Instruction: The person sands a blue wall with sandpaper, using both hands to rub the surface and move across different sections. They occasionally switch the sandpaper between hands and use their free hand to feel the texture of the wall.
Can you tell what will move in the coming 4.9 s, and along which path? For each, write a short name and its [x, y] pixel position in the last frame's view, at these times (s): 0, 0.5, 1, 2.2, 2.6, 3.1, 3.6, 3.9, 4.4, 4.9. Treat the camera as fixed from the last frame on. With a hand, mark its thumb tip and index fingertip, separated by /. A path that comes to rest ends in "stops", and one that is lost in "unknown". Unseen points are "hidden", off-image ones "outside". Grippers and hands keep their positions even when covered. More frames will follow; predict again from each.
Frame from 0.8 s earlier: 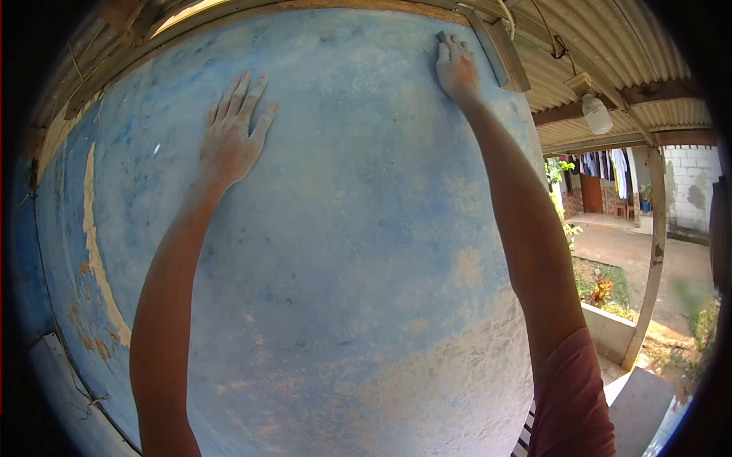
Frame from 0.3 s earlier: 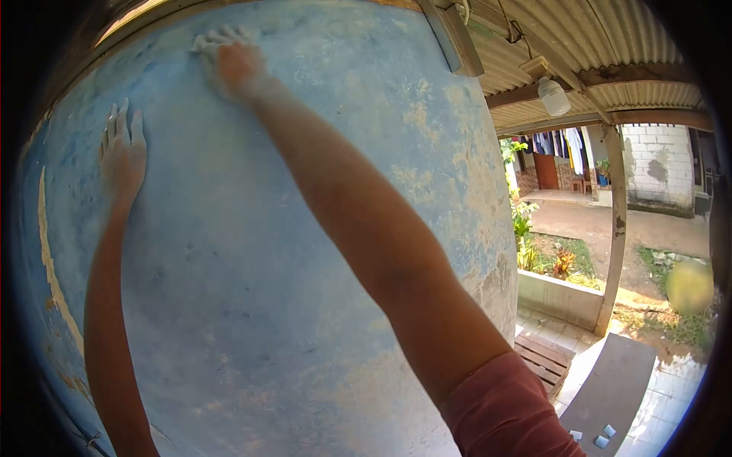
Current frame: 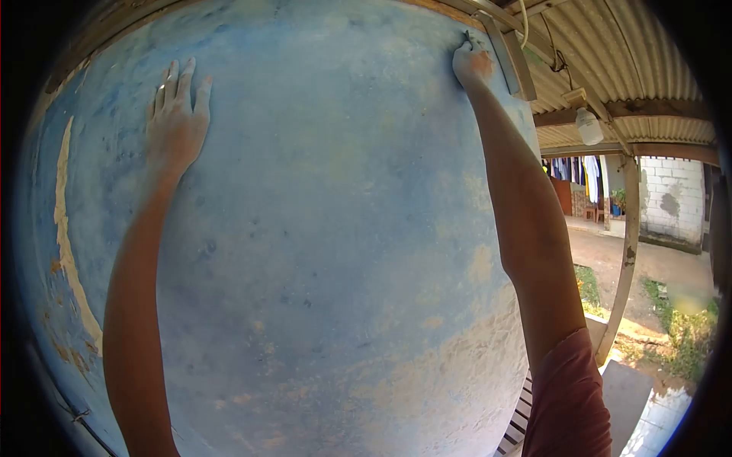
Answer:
folded piece of sandpaper: [469, 40] [205, 37] [466, 55] [221, 77] [514, 122] [230, 93] [482, 104] [228, 115] [520, 131] [281, 122]
right hand: [461, 38]/[463, 35] [198, 44]/[200, 26] [459, 59]/[463, 54] [216, 91]/[217, 67] [508, 125]/[507, 115] [232, 103]/[238, 74] [475, 112]/[476, 104] [230, 128]/[233, 92] [513, 133]/[513, 124] [279, 141]/[277, 109]

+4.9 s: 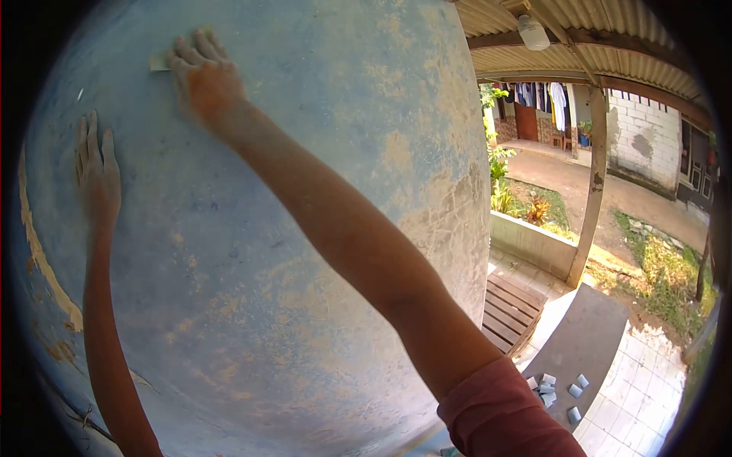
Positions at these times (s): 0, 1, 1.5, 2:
folded piece of sandpaper: [178, 55] [179, 68] [445, 51] [310, 50]
left hand: [108, 136]/[92, 113] [119, 155]/[100, 130] [139, 166]/[110, 142] [144, 179]/[117, 151]
right hand: [177, 71]/[175, 46] [182, 85]/[179, 57] [440, 57]/[441, 49] [312, 72]/[313, 46]

